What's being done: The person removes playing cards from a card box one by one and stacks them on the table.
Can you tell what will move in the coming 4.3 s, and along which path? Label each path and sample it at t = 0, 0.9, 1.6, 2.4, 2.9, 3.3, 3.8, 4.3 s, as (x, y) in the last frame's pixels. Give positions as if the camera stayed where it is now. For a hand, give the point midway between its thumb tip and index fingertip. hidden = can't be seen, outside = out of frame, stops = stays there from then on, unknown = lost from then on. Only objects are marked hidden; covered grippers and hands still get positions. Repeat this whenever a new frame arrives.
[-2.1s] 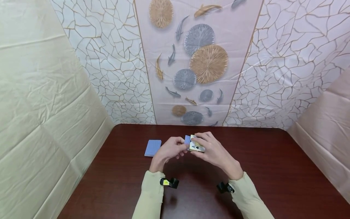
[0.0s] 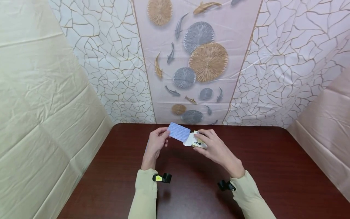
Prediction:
playing card box: (199, 141) (199, 141) (204, 144) (209, 151) (215, 157) (219, 161) (220, 164) (219, 166)
blue-backed playing card: (179, 132) (172, 135) (164, 138) (153, 142) (151, 142) (152, 144) (153, 145) (153, 147)
left hand: (174, 130) (168, 129) (164, 128) (155, 131) (153, 132) (153, 134) (155, 136) (155, 137)
right hand: (197, 142) (197, 142) (202, 145) (206, 151) (213, 156) (217, 161) (218, 163) (217, 165)

